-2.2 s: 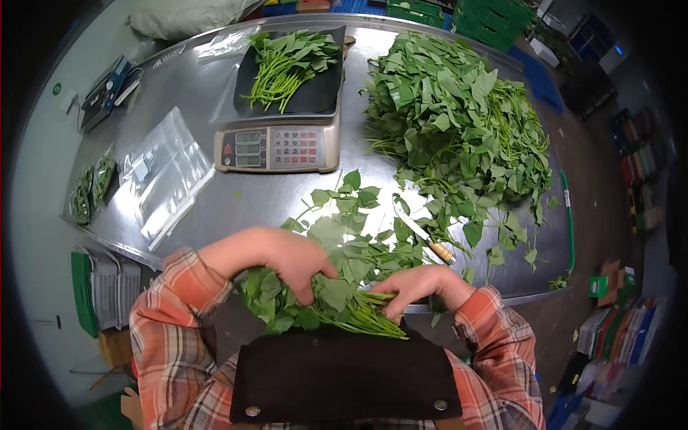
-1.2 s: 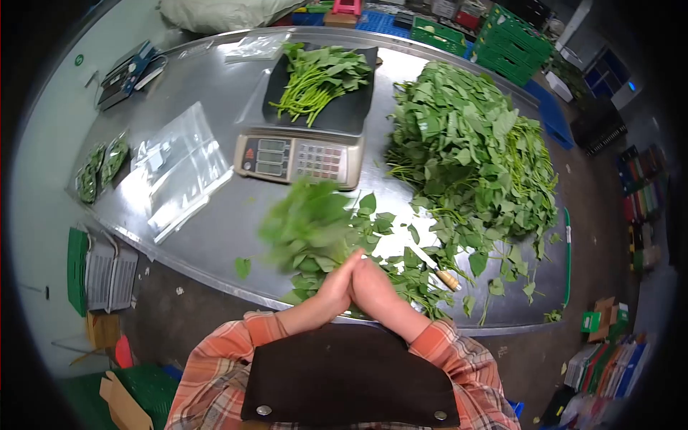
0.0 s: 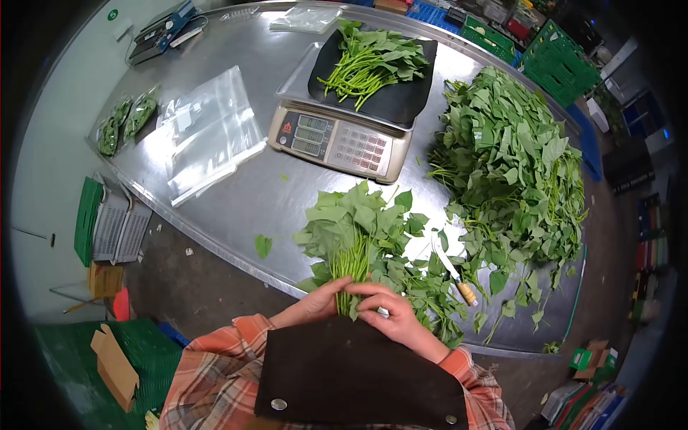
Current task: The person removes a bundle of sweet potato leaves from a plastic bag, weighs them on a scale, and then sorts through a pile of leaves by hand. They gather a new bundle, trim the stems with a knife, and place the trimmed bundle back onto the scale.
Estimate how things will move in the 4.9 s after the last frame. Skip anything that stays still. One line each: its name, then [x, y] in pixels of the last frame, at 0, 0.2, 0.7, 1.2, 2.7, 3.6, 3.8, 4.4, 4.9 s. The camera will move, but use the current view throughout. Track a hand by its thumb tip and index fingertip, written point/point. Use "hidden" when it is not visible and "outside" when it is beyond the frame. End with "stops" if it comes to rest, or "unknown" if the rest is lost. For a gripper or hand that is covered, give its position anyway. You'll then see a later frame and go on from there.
bundle of sweet potato leaves: [344, 239] [344, 238] [285, 23] [382, 36] [363, 40] [307, 209] [299, 215] [301, 221] [297, 221]
flexible black sheet: [398, 102] [398, 102] [398, 102] [398, 102] [381, 91] [261, 218] [248, 231] stops
left hand: [347, 277]/[364, 275] [358, 285]/[369, 275] [321, 83]/[311, 79] [376, 71]/[350, 45] [318, 58]/[316, 56] [276, 198]/[280, 183] [279, 215]/[283, 193] [293, 192]/[292, 193] [246, 175]/[249, 170]
right hand: [363, 313]/[362, 308] [362, 312]/[360, 309] [365, 309]/[361, 306] [382, 282]/[380, 282] [420, 105]/[404, 89] [233, 255]/[242, 252] [277, 241]/[289, 197] [284, 244]/[305, 206] [280, 239]/[298, 196]

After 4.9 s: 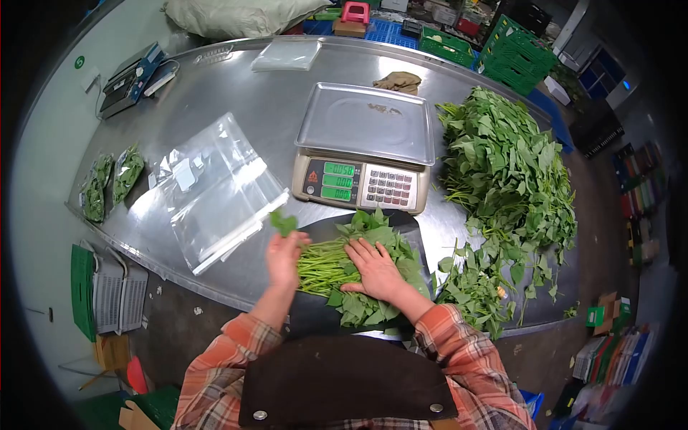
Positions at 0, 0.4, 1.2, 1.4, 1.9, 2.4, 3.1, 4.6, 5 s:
flexible black sheet: [328, 299] [328, 299] [349, 310] [346, 315] [330, 304] [332, 299] [271, 247] [228, 243] [249, 251]
clear plastic bag with label: hidden hidden hidden hidden hidden [207, 191] [195, 199] [95, 267] [148, 279]
left hand: [296, 234]/[294, 229] [268, 335]/[269, 320] [347, 305]/[340, 293] [345, 306]/[338, 295] [327, 304]/[321, 276] [222, 238]/[221, 237] [197, 233]/[199, 229] [100, 274]/[95, 264] [200, 252]/[199, 250]
right hand: [342, 289]/[349, 245] [336, 270]/[351, 231] [377, 221]/[374, 231] [355, 261]/[362, 266] [343, 302]/[354, 292] [354, 329]/[377, 298] [267, 239]/[294, 220] [215, 233]/[235, 217] [272, 267]/[264, 218]

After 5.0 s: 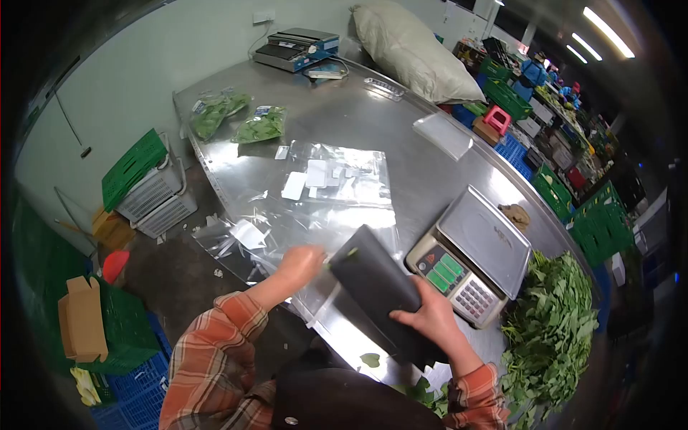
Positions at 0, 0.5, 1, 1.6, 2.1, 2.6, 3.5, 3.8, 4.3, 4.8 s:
bundle of sweet potato leaves: hidden hidden [349, 343] [408, 282] [448, 312] [415, 329] [411, 311] [388, 295] [355, 329] [344, 338]
flexible black sheet: [385, 292] [378, 302] [335, 303] [401, 285] [415, 338] [548, 211] [506, 249] stops
clear plastic bag with label: [256, 242] [359, 232] [343, 290] [425, 328] [440, 367] [427, 335] [470, 343] [436, 339] [350, 351] [333, 365]
left hand: [319, 256]/[318, 254] [339, 305]/[343, 295] [305, 323]/[306, 322] [350, 278]/[362, 246] [388, 323]/[386, 261] [403, 320]/[406, 281] [350, 269]/[361, 273] [320, 308]/[326, 291] [302, 383]/[309, 386] [288, 385]/[295, 389]
right hand: [395, 314]/[412, 276] [388, 307]/[399, 290] [375, 341]/[373, 342] [482, 296]/[481, 324] [477, 340]/[479, 331] [647, 209]/[646, 199] [536, 289]/[536, 280] [493, 318]/[491, 312] [387, 404]/[384, 409] [296, 406]/[298, 401]

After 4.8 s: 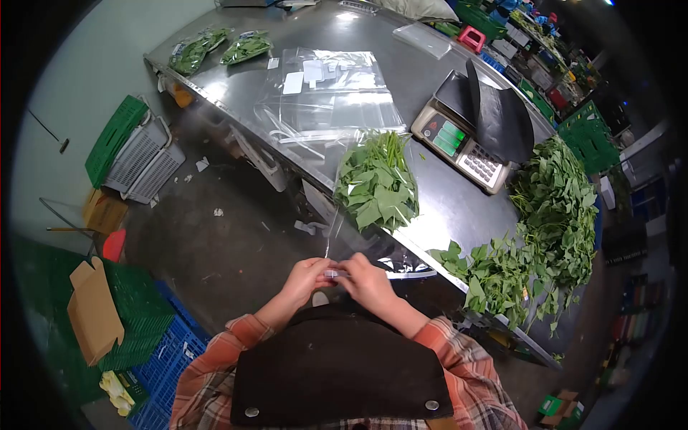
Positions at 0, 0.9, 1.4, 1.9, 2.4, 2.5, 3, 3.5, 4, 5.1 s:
clear plastic bag with label: [376, 202] [372, 204] [370, 204] [368, 204] [368, 202] [367, 202] [365, 205] [371, 198] [378, 182] [381, 175]
left hand: [326, 260]/[333, 266] [319, 259]/[327, 262] [316, 255]/[324, 261] [309, 251]/[317, 255] [312, 258]/[321, 261] [312, 258]/[321, 261] [308, 252]/[318, 255] [305, 228]/[303, 199] [324, 195]/[326, 211] [321, 185]/[325, 194]
right hand: [342, 277]/[343, 268] [326, 275]/[331, 270] [342, 281]/[345, 276] [405, 319]/[406, 316] [318, 269]/[321, 264] [319, 272]/[321, 264] [335, 300]/[339, 292] [436, 313]/[440, 298] [437, 208]/[429, 220] [431, 184]/[424, 192]

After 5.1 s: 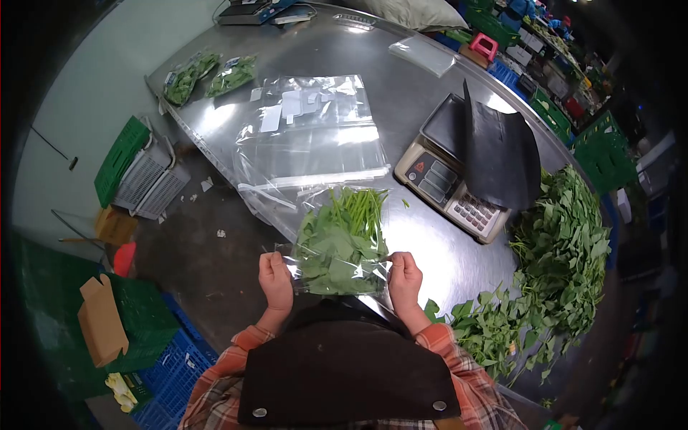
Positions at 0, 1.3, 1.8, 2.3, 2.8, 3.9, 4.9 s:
bundle of sweet potato leaves: [341, 241] [348, 231] [389, 215] [388, 231] [353, 208] hidden hidden
clear plastic bag with label: [340, 243] [348, 232] [386, 221] [386, 237] [352, 211] hidden hidden
loose green leaf: hidden hidden [427, 266] [395, 275] [411, 317] hidden hidden
left hand: [275, 254]/[281, 262] [303, 246]/[306, 224] [344, 207]/[339, 198] [368, 235]/[368, 238] [323, 207]/[327, 203] [484, 311]/[483, 316] [550, 330]/[552, 322]
right hand: [395, 254]/[388, 261] [389, 244]/[394, 249] [453, 225]/[430, 233] [395, 273]/[403, 262] [432, 289]/[431, 292] [556, 341]/[556, 337] [618, 293]/[615, 289]

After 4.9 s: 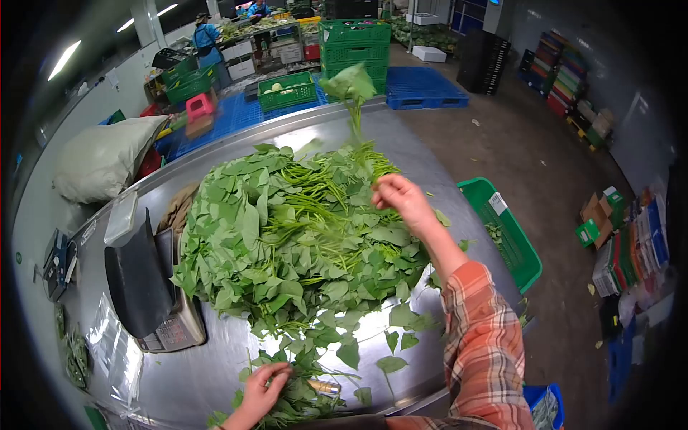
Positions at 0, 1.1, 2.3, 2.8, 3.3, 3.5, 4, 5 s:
bunch of long-stemmed sweet potato leaves: hidden [269, 166] [260, 162] [263, 131] [265, 153] [264, 152] [286, 112] [412, 92]
left hand: [286, 378]/[285, 365] [313, 361]/[316, 348] [305, 215]/[300, 207] [307, 212]/[304, 202] [300, 196]/[300, 188] [303, 199]/[301, 186] [306, 197]/[304, 187] [310, 197]/[302, 184]
right hand: [382, 188]/[374, 187] [310, 191]/[302, 157] [309, 175]/[308, 166] [309, 143]/[300, 134] [311, 171]/[311, 152] [314, 157]/[310, 150] [342, 125]/[344, 114] [443, 149]/[451, 152]

